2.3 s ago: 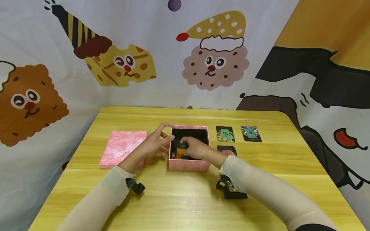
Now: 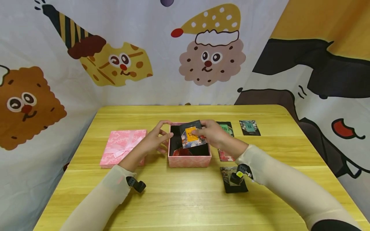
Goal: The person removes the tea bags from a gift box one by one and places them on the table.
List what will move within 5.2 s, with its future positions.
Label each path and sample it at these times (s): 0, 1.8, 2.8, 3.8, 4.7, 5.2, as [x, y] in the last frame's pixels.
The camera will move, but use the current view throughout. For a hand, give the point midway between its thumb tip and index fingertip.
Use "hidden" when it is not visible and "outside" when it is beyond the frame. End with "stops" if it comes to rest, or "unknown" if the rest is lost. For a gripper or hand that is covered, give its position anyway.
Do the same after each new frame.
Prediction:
tea bag with orange label: [192, 134] hidden [255, 148] [256, 149] [253, 150] [253, 150]

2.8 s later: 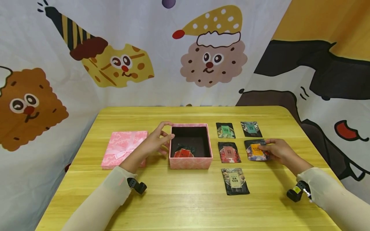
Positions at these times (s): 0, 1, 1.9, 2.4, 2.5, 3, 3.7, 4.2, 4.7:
right hand: [262, 145] [266, 148] [257, 143] [242, 140] [239, 139] [221, 138] [199, 136] [187, 138] [181, 142]

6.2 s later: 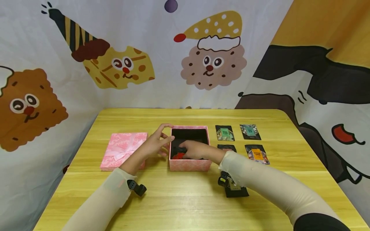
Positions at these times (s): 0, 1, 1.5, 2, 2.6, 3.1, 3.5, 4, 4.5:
tea bag with red label: [180, 153] [181, 147] [183, 145] [189, 140] [202, 138] [216, 139] [228, 142] [240, 151] [249, 165]
right hand: [180, 154] [181, 145] [181, 142] [193, 131] [209, 130] [222, 131] [236, 134] [247, 144] [252, 161]

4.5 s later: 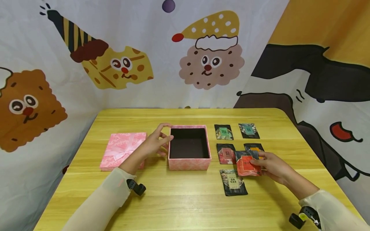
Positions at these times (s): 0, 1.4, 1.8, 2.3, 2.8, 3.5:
tea bag with red label: [248, 163] [262, 180] [262, 182] [262, 182] [262, 182] hidden
right hand: [251, 159] [270, 177] [268, 170] [247, 157] [228, 146] [217, 136]

